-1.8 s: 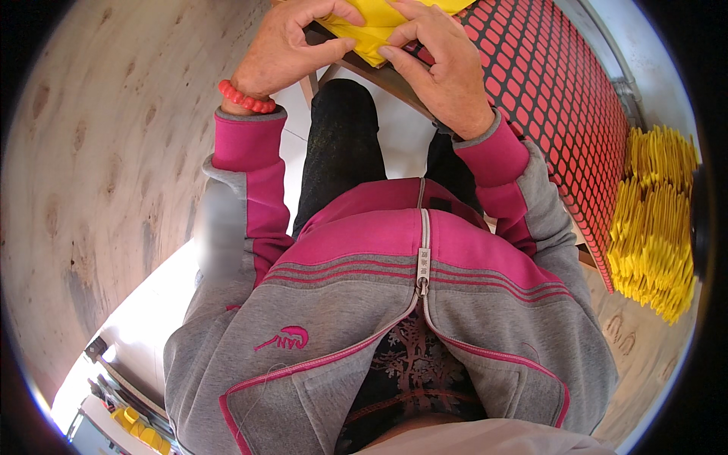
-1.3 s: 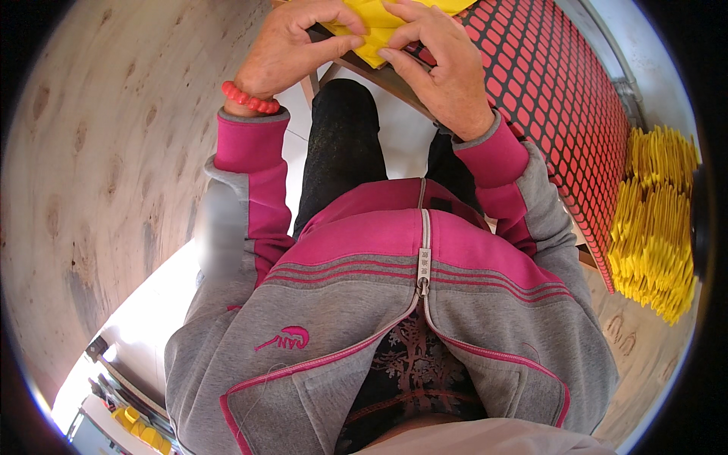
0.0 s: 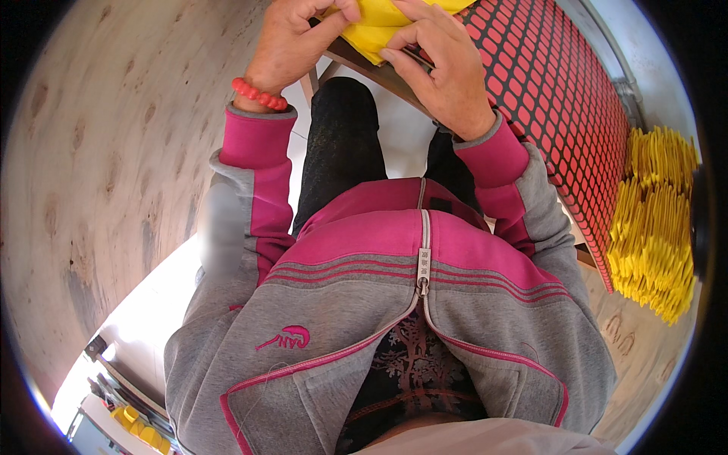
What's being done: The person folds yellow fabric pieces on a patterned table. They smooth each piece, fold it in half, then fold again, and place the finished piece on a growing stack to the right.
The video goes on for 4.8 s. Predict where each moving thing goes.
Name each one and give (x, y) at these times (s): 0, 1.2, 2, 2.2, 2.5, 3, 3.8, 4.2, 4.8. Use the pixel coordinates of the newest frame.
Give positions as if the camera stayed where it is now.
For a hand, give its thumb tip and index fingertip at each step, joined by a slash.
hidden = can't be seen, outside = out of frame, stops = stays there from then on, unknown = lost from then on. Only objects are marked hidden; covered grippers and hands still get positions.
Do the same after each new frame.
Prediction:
left hand: (351, 17)/(349, 20) (339, 20)/(357, 22) (349, 14)/(362, 16) (350, 33)/(352, 30) (352, 38)/(361, 33) (358, 40)/(363, 33) (359, 27)/(360, 27) stops
right hand: (393, 54)/(400, 42) (451, 126)/(460, 119) (392, 54)/(396, 44) (392, 55)/(396, 43) (394, 52)/(398, 42) (400, 46)/(403, 35) (405, 54)/(414, 39) (407, 65)/(408, 45) (406, 59)/(410, 30)

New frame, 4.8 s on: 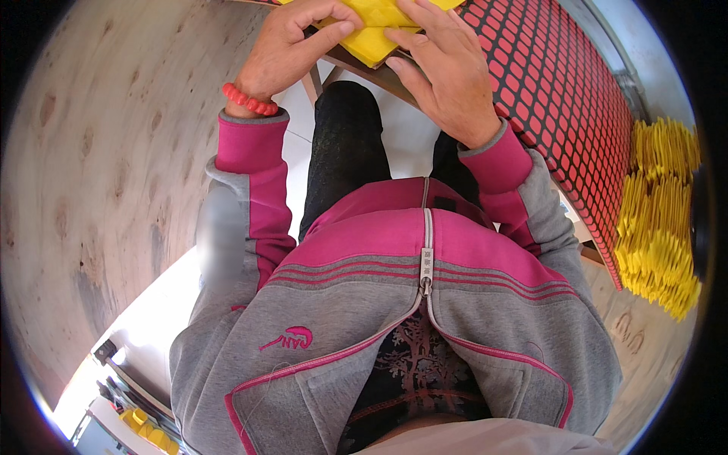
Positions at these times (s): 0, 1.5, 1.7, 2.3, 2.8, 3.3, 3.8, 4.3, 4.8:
bunch of yellow fabric sheets: (379, 13) (374, 12) (375, 12) (380, 13) (381, 2) outside outside (383, 4) (371, 7)
left hand: (351, 28)/(352, 30) (354, 50)/(361, 29) (353, 50)/(360, 27) (357, 26)/(351, 28) (330, 2)/outside (345, 23)/(357, 23) (338, 12)/(352, 13) (341, 13)/(354, 16) (342, 31)/(350, 25)
right hand: (400, 60)/(402, 32) (391, 53)/(403, 26) (387, 49)/(400, 27) (409, 36)/(417, 22) (426, 139)/(430, 127) (454, 128)/(458, 117) (448, 138)/(454, 127) (379, 64)/(382, 51) (383, 56)/(388, 47)

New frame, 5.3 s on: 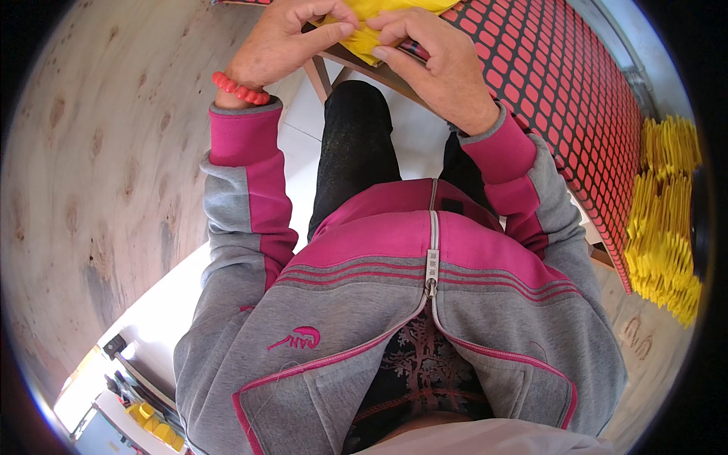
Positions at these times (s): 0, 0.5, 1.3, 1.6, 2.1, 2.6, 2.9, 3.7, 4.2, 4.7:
left hand: (352, 32)/(348, 32) (348, 21)/(342, 26) (342, 19)/(348, 21) (345, 30)/(347, 29) (346, 18)/(341, 22) (348, 19)/(341, 22) (351, 30)/(345, 26) (351, 20)/(345, 22) (350, 20)/(343, 23) (353, 40)/(354, 28)

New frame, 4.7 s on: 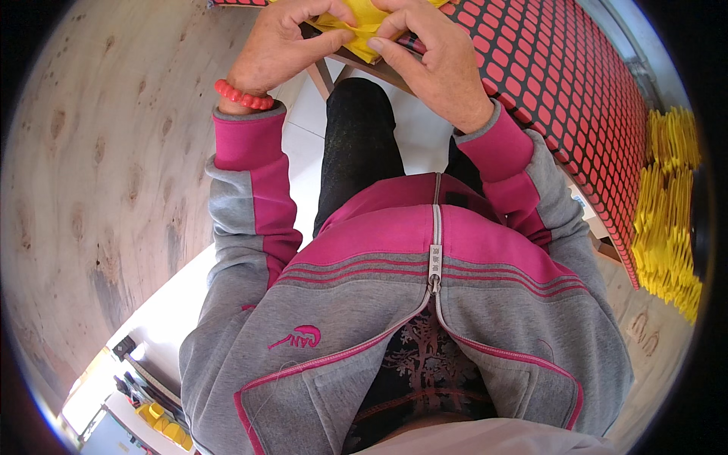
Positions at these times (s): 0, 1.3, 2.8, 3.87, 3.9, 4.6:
left hand: (349, 38)/(350, 26) (315, 10)/(332, 11) (346, 25)/(340, 23) (347, 30)/(341, 29) (347, 29)/(341, 28) (347, 23)/(341, 25)
right hand: (382, 43)/(394, 38) (459, 127)/(467, 117) (383, 53)/(387, 36) (383, 47)/(390, 31) (384, 47)/(390, 31) (382, 41)/(391, 31)

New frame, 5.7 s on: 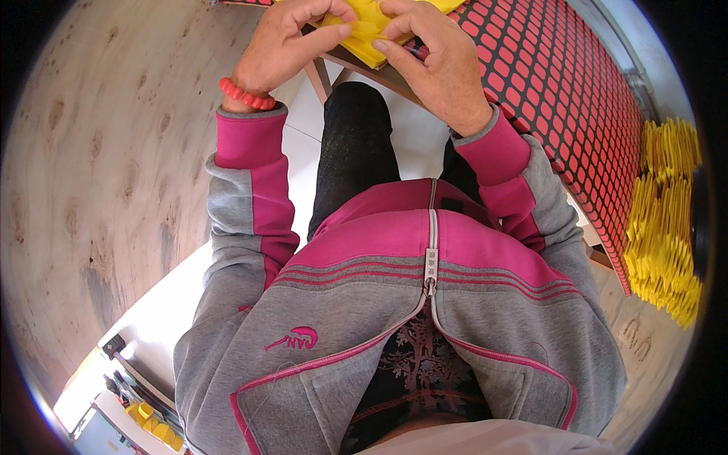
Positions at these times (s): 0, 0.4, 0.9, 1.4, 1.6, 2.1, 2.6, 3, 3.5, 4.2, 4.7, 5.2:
bunch of yellow fabric sheets: (365, 10) (366, 10) (378, 12) (356, 21) (361, 14) (386, 9) (371, 4) (365, 8) (367, 11) (374, 14) stops
left hand: (347, 33)/(345, 27) (349, 42)/(344, 25) (355, 36)/(348, 28) (341, 10)/(329, 7) (338, 9)/(331, 10) (345, 21)/(356, 21) (348, 28)/(357, 23) (351, 36)/(355, 30) (351, 36)/(352, 32) (349, 39)/(355, 31) (345, 37)/(353, 33) (343, 35)/(352, 33)
right hand: (386, 44)/(397, 36) (386, 44)/(398, 35) (390, 83)/(401, 73) (466, 137)/(470, 124) (465, 129)/(470, 120) (417, 101)/(423, 88) (383, 58)/(392, 48) (388, 55)/(393, 45) (395, 50)/(395, 41) (408, 58)/(401, 39) (404, 47)/(399, 39) (403, 47)/(400, 41)

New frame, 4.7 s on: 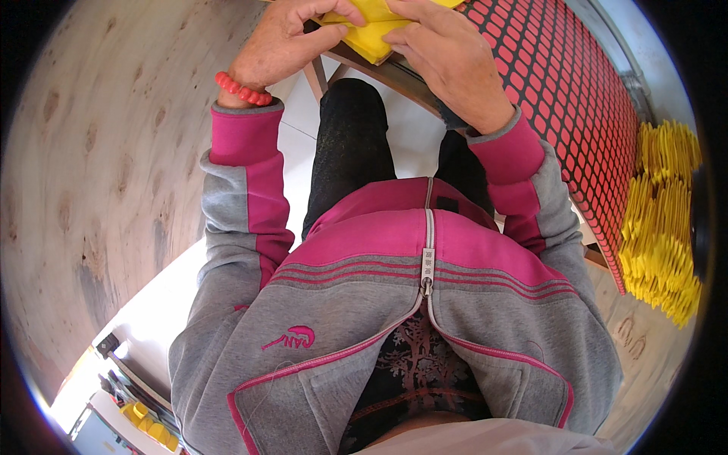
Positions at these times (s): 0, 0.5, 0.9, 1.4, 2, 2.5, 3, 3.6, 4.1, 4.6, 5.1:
bunch of yellow fabric sheets: (373, 9) (375, 10) (374, 9) (374, 9) (377, 9) (384, 9) outside outside outside outside outside
left hand: (345, 32)/(353, 28) (343, 29)/(352, 28) (346, 35)/(354, 27) (351, 39)/(355, 25) (354, 14)/(349, 18) (352, 17)/(347, 19) (343, 21)/(341, 15) (351, 18)/(349, 13) (352, 23)/outside outside outside
right hand: (404, 43)/(399, 35) (403, 43)/(400, 36) (402, 42)/(403, 32) (399, 37)/(406, 29) (398, 53)/(400, 41) (414, 47)/(421, 39) (407, 90)/(423, 80) (417, 78)/(431, 66) (453, 75)/(458, 67) (467, 0)/(438, 19) outside

